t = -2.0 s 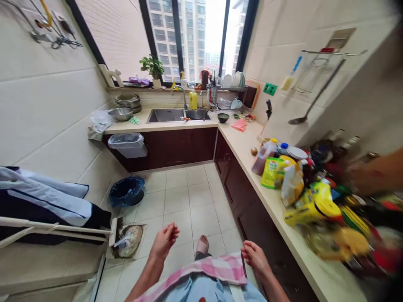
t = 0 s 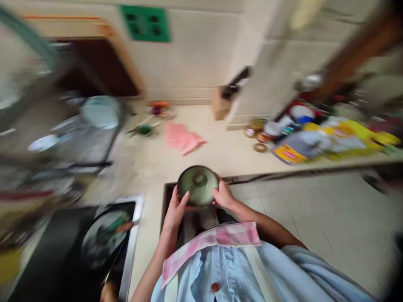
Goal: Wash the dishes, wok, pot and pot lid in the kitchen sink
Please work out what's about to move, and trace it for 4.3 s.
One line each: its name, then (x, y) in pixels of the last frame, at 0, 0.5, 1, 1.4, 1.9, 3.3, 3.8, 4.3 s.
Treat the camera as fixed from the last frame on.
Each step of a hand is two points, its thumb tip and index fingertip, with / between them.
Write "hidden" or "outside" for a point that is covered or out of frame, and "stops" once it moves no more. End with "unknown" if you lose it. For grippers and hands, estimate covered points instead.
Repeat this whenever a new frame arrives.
dark green bowl: (198, 185) (309, 243) (351, 249) (267, 178) (268, 165) outside outside (400, 190)
left hand: (190, 191)/(183, 183) (306, 237)/(288, 217) (307, 226)/(295, 225) (258, 210)/(253, 211) (265, 201)/(254, 200) outside outside outside
right hand: (211, 189)/(208, 177) (323, 263)/(319, 247) (363, 266)/(356, 256) (285, 187)/(277, 172) (290, 174)/(280, 170) outside unknown

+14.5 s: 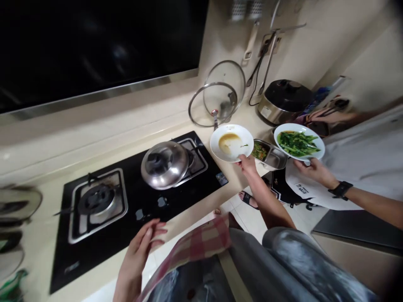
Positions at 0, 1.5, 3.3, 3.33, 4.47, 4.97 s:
white shallow dish: (231, 143) outside hidden hidden hidden hidden
left hand: (155, 227)/(158, 222) outside unknown
right hand: (242, 157)/(242, 154) (168, 242)/(173, 229) unknown

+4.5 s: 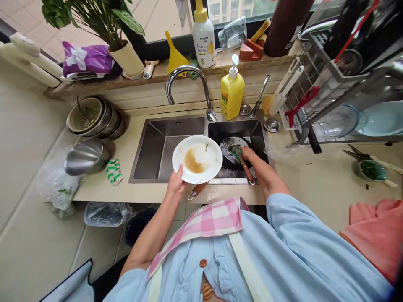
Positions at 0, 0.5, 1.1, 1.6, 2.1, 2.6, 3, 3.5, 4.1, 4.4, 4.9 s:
white shallow dish: (197, 159) (210, 150) (223, 149) (215, 144) (212, 145) (218, 146) (216, 145) (212, 146) (215, 146) (207, 142) (206, 139)
yellow and green sponge: (236, 153) (228, 148) (217, 141) (223, 153) (223, 143) (223, 132) (214, 142) (241, 146) (221, 135) (208, 155) (227, 150)
left hand: (184, 163)/(185, 159) (200, 147)/(201, 148) (213, 146)/(213, 146) (205, 139)/(206, 141) (205, 144)/(202, 141) (209, 149)/(207, 141) (207, 145)/(205, 141) (202, 143)/(200, 142) (205, 146)/(202, 141) (197, 148)/(192, 142) (200, 148)/(191, 142)
right hand: (238, 152)/(241, 151) (238, 154)/(241, 153) (216, 141)/(217, 137) (223, 158)/(220, 159) (238, 145)/(239, 150) (224, 137)/(220, 135) (215, 145)/(213, 142) (243, 146)/(241, 146) (225, 138)/(221, 137) (210, 155)/(208, 155) (225, 143)/(223, 143)

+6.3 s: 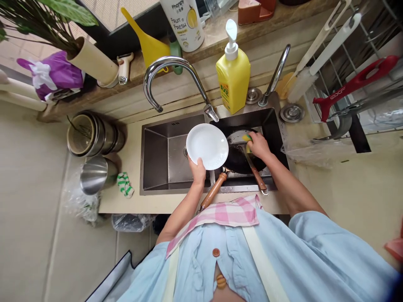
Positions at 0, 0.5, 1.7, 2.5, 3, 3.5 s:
white shallow dish: (207, 147) (211, 149) (224, 153) (219, 148) (215, 144) (208, 148)
yellow and green sponge: (247, 141) (225, 142) (249, 140) (206, 148) (239, 135) (233, 134)
left hand: (201, 158)/(193, 148) (205, 160)/(198, 148) (223, 171)/(218, 171) unknown
right hand: (249, 142)/(246, 136) (227, 145)/(223, 144) (248, 141)/(249, 141) (207, 154)/(198, 150) (237, 133)/(233, 126) (232, 132)/(232, 125)

